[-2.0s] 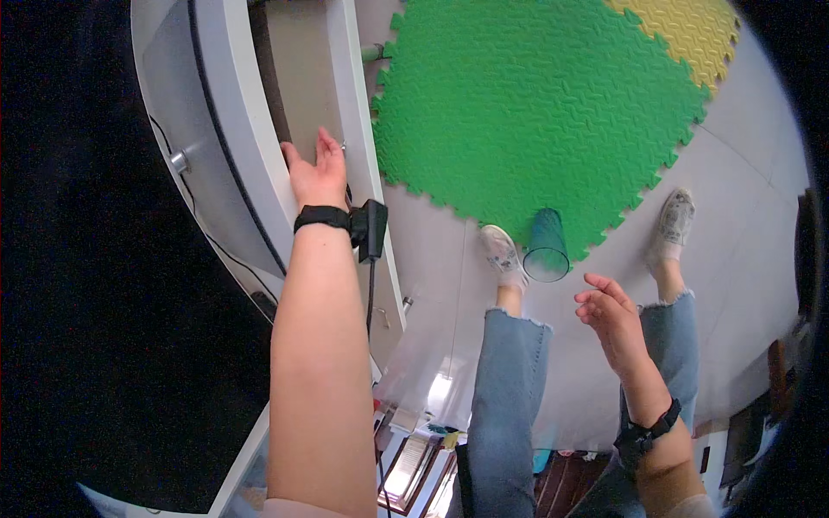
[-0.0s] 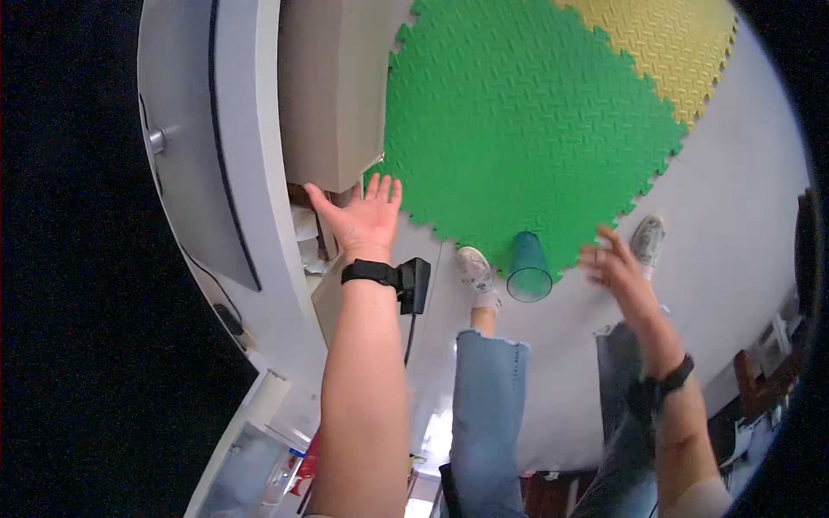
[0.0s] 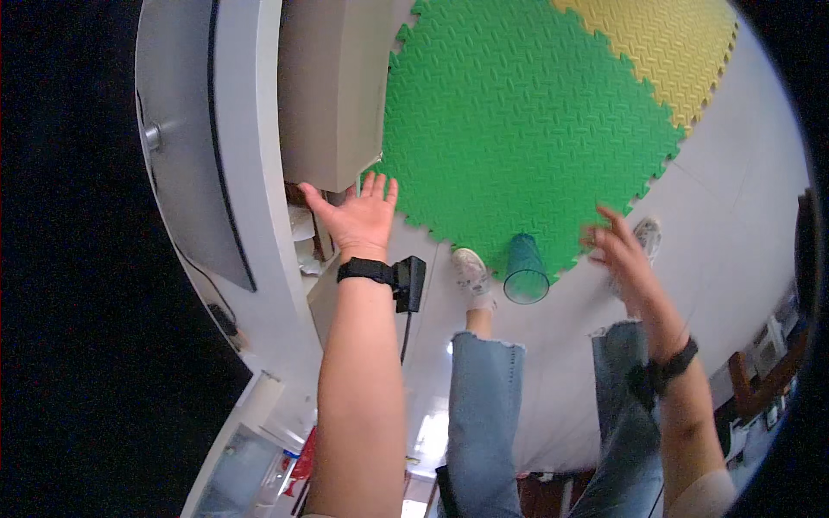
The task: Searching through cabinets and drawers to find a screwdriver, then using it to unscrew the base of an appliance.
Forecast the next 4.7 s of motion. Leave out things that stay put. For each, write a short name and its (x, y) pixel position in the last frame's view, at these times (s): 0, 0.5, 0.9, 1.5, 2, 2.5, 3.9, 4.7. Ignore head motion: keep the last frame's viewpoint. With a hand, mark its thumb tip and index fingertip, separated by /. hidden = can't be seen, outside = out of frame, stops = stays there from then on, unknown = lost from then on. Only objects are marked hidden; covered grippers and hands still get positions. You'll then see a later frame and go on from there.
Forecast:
gray cardboard box base: (365, 84) (359, 145) (376, 137) (531, 142) (524, 128) hidden (533, 114) (533, 114)
gray box lid with red logo: (317, 84) (335, 103) (356, 111) (536, 125) (541, 112) (580, 111) (756, 226) (745, 207)
clear plastic lids with orange handles: hidden hidden hidden hidden hidden hidden (560, 131) (453, 277)
left hand: (299, 186)/(355, 171) (290, 166)/(318, 144) (314, 174)/(338, 149) (483, 202)/(490, 190) (468, 153)/(468, 147) (461, 154)/(471, 140) (535, 115)/(528, 72) (419, 351)/(414, 334)
right hand: (597, 231)/(595, 205) outside outside (664, 149)/(638, 133) (641, 149)/(632, 141) (686, 166)/(669, 160) (708, 287)/(698, 275) (703, 278)/(690, 267)

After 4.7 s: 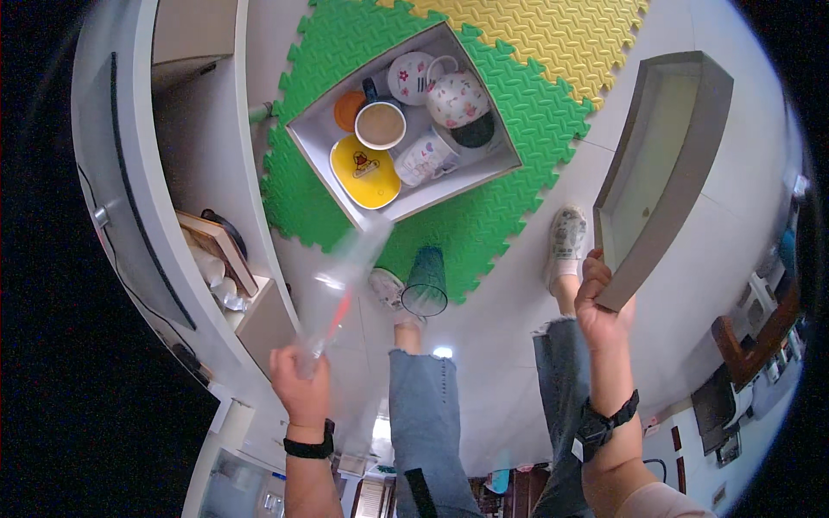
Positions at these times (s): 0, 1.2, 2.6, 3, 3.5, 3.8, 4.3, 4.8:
gray box lid with red logo: (665, 168) (640, 163) (567, 153) (592, 157) (605, 158) stops
clear plastic lids with orange handles: (339, 295) (333, 247) (326, 245) (338, 240) (352, 243) (355, 242) (353, 240) (333, 227)
left hand: (319, 359)/(308, 345) (355, 272)/(348, 264) (358, 266)/(350, 258) (365, 267)/(356, 256) (385, 263)/(364, 250) (394, 254)/(359, 241) (392, 249)/(352, 235) (414, 216)/(368, 184)
right hand: (622, 259)/(602, 251) (613, 259)/(588, 251) (567, 262)/(551, 255) (580, 262)/(568, 251) (593, 257)/(569, 257) (590, 263)/(576, 252) stops

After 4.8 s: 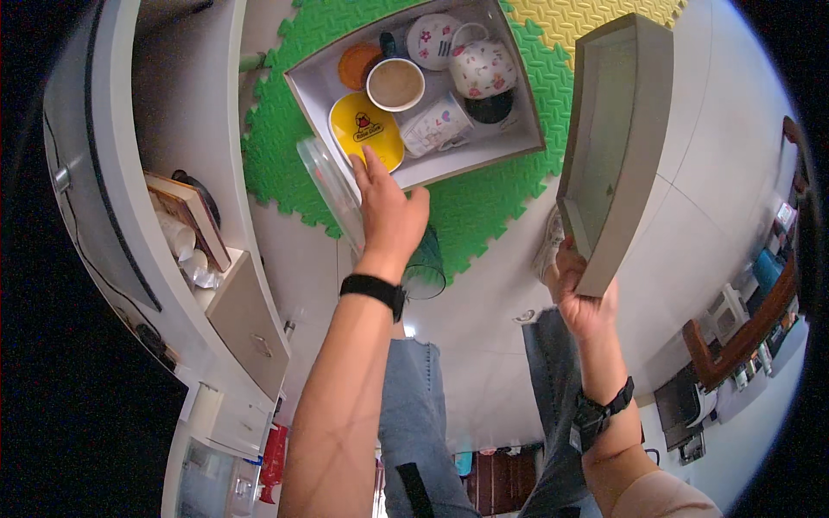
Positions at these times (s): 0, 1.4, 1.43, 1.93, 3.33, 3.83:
gray box lid with red logo: (617, 145) (625, 146) (626, 146) (638, 150) (632, 154) (628, 156)
left hand: (415, 184)/(367, 143) (419, 176)/(373, 154) (422, 176)/(376, 153) (434, 155)/(409, 121) (383, 227)/(321, 182) (380, 225)/(328, 210)
right hand: (597, 249)/(585, 234) (603, 244)/(581, 234) (603, 245)/(583, 233) (613, 245)/(598, 232) stops

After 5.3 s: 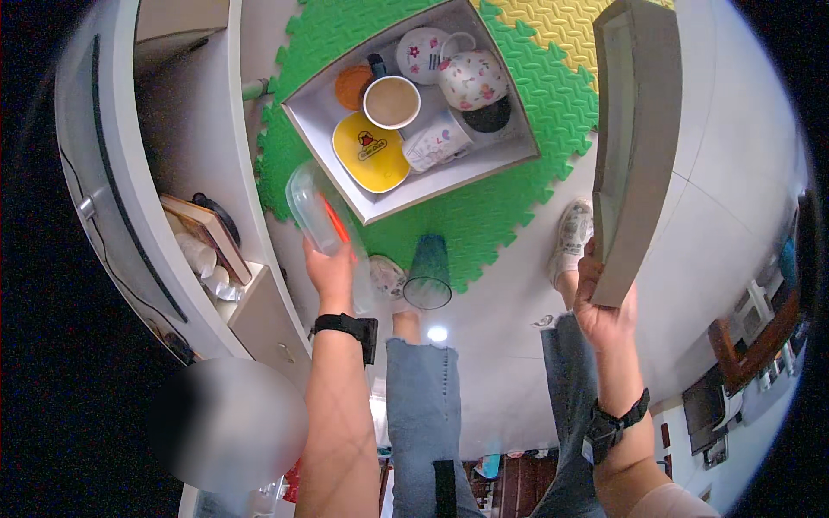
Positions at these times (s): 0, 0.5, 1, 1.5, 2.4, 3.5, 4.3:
gray box lid with red logo: (635, 145) (604, 147) (510, 88) (402, 112) (420, 122) (405, 126) (402, 133)
clear plastic lids with orange handles: (329, 227) (309, 232) (296, 238) (294, 239) (308, 226) (323, 216) (319, 211)
left hand: (345, 243)/(319, 226) (320, 247)/(302, 233) (315, 246)/(300, 230) (312, 248)/(297, 231) (340, 239)/(317, 223) (358, 214)/(333, 211) (363, 226)/(340, 212)
right hand: (622, 251)/(606, 238) (615, 248)/(586, 238) (633, 179)/(602, 167) (529, 92)/(516, 90) (539, 103)/(543, 88) (520, 140)/(532, 135) (506, 125)/(505, 116)

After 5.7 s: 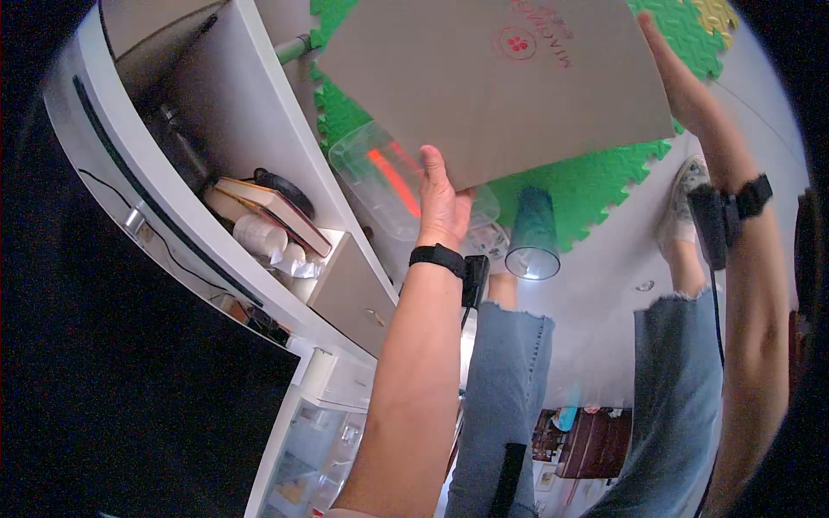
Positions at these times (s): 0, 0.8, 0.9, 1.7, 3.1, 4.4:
gray box lid with red logo: (492, 78) (491, 96) (490, 96) (374, 60) (256, 153) hidden
orange-bordered illustrated book: (275, 211) (275, 211) (275, 211) (275, 211) (275, 211) (318, 214)
left hand: (419, 149)/(446, 137) (401, 174)/(419, 153) (402, 175)/(418, 154) (465, 326)/(468, 280) (477, 327)/(492, 299) (454, 328)/(465, 303)
right hand: (629, 16)/(587, 27) (631, 120)/(609, 74) (634, 120)/(612, 79) (630, 106)/(586, 110) (211, 128)/(245, 80) (290, 216)/(291, 200)

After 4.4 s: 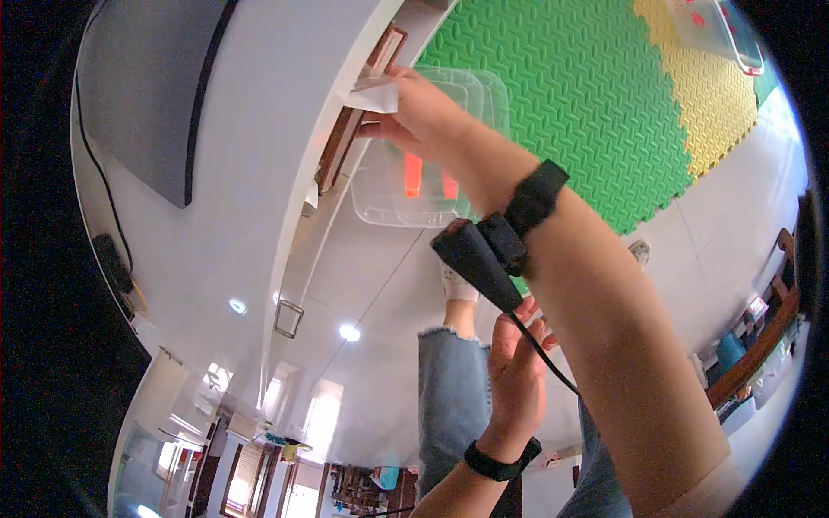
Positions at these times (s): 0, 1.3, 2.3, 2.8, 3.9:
orange-bordered illustrated book: (356, 117) (568, 153) (627, 132) stops
plastic bag of paper cups: (369, 97) (369, 97) (369, 97) (385, 97) (365, 205)
left hand: (537, 322)/(530, 300) (550, 305)/(546, 287) (545, 280)/(534, 264) (538, 283)/(528, 266) (509, 314)/(500, 291)
right hand: (345, 83)/(337, 74) (653, 199)/(632, 177) (531, 139)/(532, 72) (435, 141)/(435, 136) (313, 85)/(330, 62)

